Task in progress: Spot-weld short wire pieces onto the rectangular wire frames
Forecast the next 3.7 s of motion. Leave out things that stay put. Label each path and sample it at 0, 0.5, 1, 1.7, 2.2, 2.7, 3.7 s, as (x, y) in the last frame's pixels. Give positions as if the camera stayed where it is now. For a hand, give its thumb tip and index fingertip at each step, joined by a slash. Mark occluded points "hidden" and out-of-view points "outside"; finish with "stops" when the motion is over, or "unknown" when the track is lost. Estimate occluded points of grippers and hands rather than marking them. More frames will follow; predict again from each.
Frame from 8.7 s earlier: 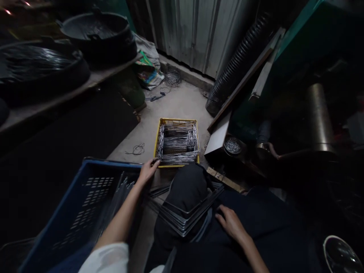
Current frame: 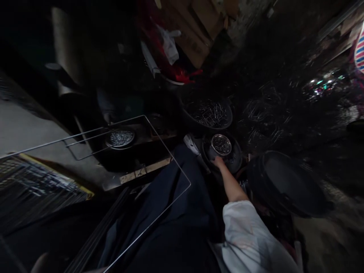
rectangular wire frame: hidden (108, 171) (107, 170) (114, 167) (115, 164) (103, 150) (73, 95)
straight wire rod: hidden hidden (134, 174) (125, 168) (125, 166) (116, 154) (79, 97)
right hand: (212, 160)/(213, 158) (214, 155)/(215, 155) (157, 206)/(141, 180) (150, 207)/(123, 182) (149, 203)/(123, 177) (137, 188)/(116, 162) (118, 126)/(116, 111)

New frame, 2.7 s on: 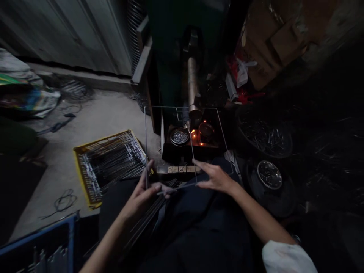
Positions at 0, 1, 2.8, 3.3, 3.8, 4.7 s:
rectangular wire frame: (188, 148) (183, 108) hidden hidden (196, 159) (187, 157)
straight wire rod: (193, 153) (185, 110) hidden hidden hidden hidden
small bent wire piece: hidden hidden hidden hidden (260, 171) (234, 177)
left hand: (162, 185)/(152, 162) (159, 133)/(151, 117) unknown
right hand: (198, 185)/(193, 159) (197, 133)/(198, 122) (261, 176)/(263, 174) (277, 169)/(276, 171) (258, 164)/(258, 165) (233, 180)/(230, 179)

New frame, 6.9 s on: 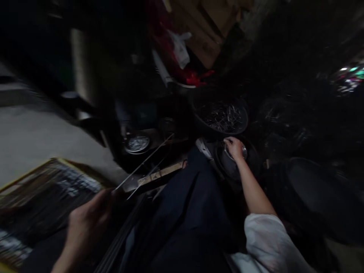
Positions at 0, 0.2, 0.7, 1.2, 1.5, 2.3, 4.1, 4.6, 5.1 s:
rectangular wire frame: (143, 167) (135, 170) (107, 178) (101, 176) (101, 176) (96, 176) hidden hidden (137, 155)
small bent wire piece: (226, 142) (193, 143) (127, 158) (119, 155) (119, 152) (116, 149) hidden hidden (140, 144)
left hand: (114, 198)/(113, 202) (103, 205)/(105, 206) (73, 220)/(81, 227) (67, 223)/(78, 227) (66, 223)/(79, 222) (62, 225)/(73, 228) unknown
right hand: (223, 141)/(222, 140) (193, 142)/(193, 142) (125, 151)/(133, 152) (119, 151)/(129, 151) (120, 150)/(130, 150) (117, 149)/(127, 149) (234, 151)/(232, 150) (233, 150)/(233, 151) (238, 138)/(235, 144)

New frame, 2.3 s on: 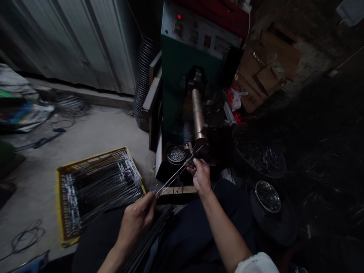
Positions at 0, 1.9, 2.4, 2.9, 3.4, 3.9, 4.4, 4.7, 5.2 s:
rectangular wire frame: (179, 172) hidden hidden (195, 166) (198, 160) (197, 154) (199, 150) stops
small bent wire piece: hidden hidden hidden (280, 194) (194, 171) (193, 164) (194, 160) (193, 158) (193, 156)
right hand: (194, 158)/(196, 160) (268, 195)/(265, 193) (266, 194)/(266, 195) (278, 182)/(275, 187) (194, 167)/(194, 171) (194, 162)/(193, 165) (196, 160)/(196, 162) (195, 159)/(195, 160) (194, 157)/(193, 161)

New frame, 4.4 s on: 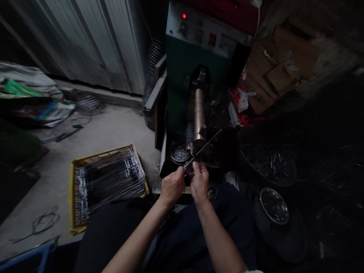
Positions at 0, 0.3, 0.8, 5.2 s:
left hand: (180, 173)/(182, 175) (180, 171)/(182, 173) (180, 170)/(181, 172) (145, 271)/(141, 228)
right hand: (195, 162)/(195, 164) (194, 161)/(195, 162) (194, 159)/(193, 163) (252, 223)/(255, 219)

